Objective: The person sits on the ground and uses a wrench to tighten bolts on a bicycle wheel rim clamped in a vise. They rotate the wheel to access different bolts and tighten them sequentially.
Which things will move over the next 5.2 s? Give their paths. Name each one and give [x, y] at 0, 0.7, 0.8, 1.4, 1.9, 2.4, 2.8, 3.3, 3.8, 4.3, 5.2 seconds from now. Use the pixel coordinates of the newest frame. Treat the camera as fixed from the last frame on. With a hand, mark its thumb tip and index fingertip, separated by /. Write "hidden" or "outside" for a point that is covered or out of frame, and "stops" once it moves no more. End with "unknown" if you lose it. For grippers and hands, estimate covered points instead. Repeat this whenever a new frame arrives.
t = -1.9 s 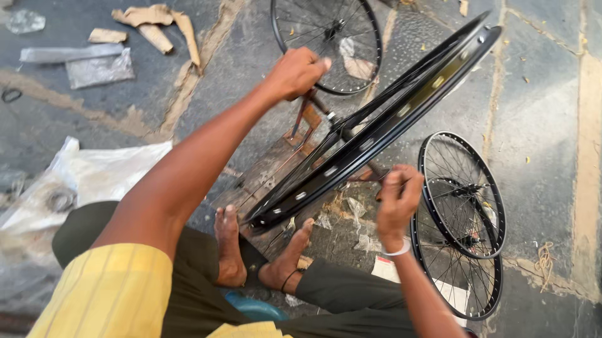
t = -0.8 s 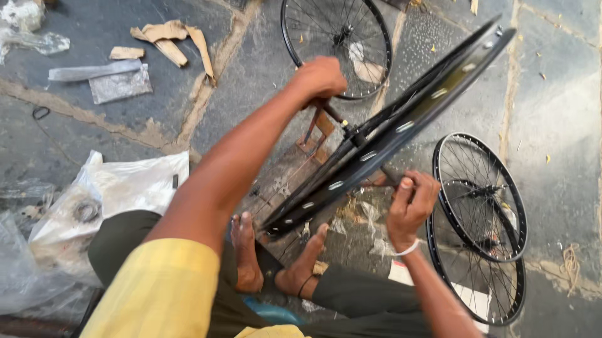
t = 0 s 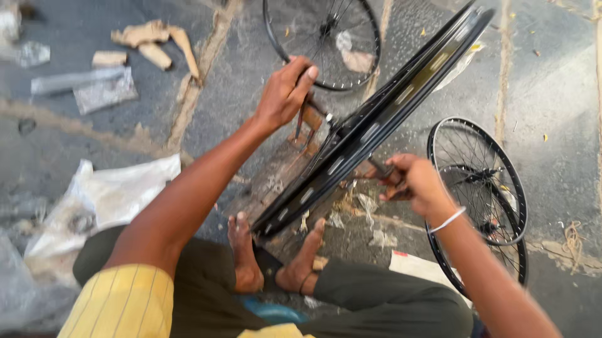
black spoked bicycle wheel: [357, 136] [353, 142] [347, 145] [349, 163] [344, 141] [336, 141] [336, 141] [327, 154] [338, 154] [343, 159] [486, 301]
left hand: [315, 67]/[306, 77] [298, 84]/[296, 73] [292, 72]/[287, 65] [310, 99]/[303, 105] [324, 77]/[303, 84] [343, 36]/[331, 37] [352, 61]/[364, 20] [361, 164]/[377, 86] [358, 167]/[391, 115] [355, 176]/[374, 142] outside/[505, 290]
right hand: [401, 154]/[396, 160] [385, 165]/[393, 155] [382, 166]/[388, 156] [388, 197]/[388, 187] [400, 160]/[432, 148] [386, 164]/[435, 156] [398, 174]/[443, 168] [395, 177]/[441, 173] [407, 164]/[451, 156] [387, 173]/[434, 168] [271, 275]/[321, 275]

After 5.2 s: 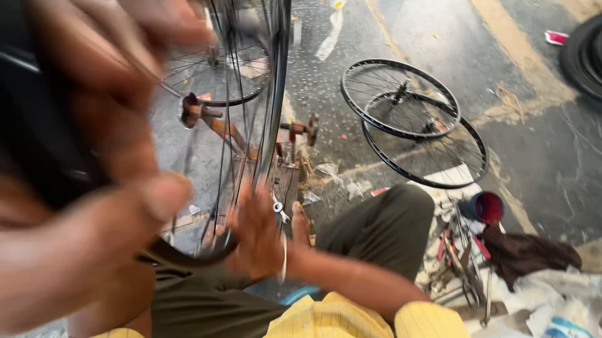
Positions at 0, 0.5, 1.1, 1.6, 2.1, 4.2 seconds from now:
black spoked bicycle wheel: [179, 84] [390, 69] [450, 65] [425, 107] [446, 105] [446, 105]
black spoked bicycle wheel: [209, 58] [209, 58] [209, 58] [209, 58] [209, 58] [186, 57]
left hand: [188, 147]/[177, 69] [194, 125]/[188, 94] [130, 210]/[125, 204] [146, 200]/[141, 191] [270, 291]/[256, 261] [172, 91]/[172, 98]

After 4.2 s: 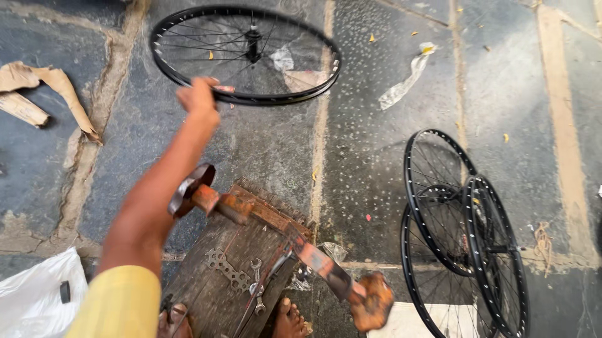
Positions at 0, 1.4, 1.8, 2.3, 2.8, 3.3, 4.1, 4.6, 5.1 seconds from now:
black spoked bicycle wheel: [249, 54] outside [496, 241] [261, 252] [284, 217] [274, 214] [282, 211] [279, 211] [275, 199]
right hand: outside/[290, 329] [460, 277]/[414, 269] [499, 277]/[450, 264] [435, 244]/[433, 232] [416, 245]/[411, 238] [369, 282]/[382, 236] [371, 269]/[374, 227] [357, 280]/[350, 254] [353, 268]/[346, 253]

